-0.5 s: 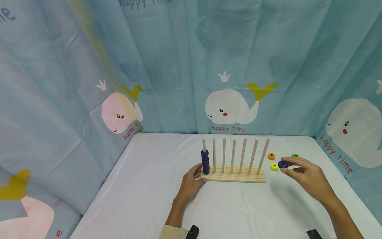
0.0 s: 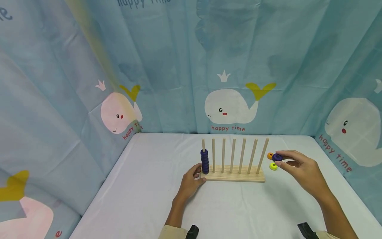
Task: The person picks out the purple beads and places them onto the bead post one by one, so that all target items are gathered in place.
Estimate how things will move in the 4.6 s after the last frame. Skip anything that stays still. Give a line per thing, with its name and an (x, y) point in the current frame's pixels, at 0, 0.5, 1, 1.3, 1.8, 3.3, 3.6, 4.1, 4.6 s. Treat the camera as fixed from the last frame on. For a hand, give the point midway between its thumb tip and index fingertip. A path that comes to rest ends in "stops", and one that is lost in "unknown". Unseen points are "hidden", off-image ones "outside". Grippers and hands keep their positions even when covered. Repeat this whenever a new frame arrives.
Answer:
purple bead: (277, 157) (271, 150) (257, 143) (249, 140) (238, 136) (210, 136) (207, 138) (204, 137) (203, 148)
right hand: (274, 159) (269, 152) (255, 145) (246, 141) (236, 136) (207, 137) (204, 138) stops

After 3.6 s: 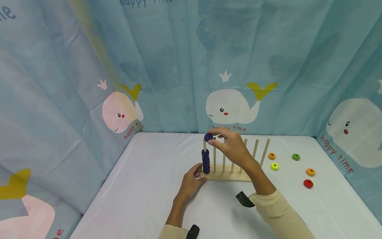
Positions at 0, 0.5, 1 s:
purple bead: (208, 137) (205, 137) (204, 148)

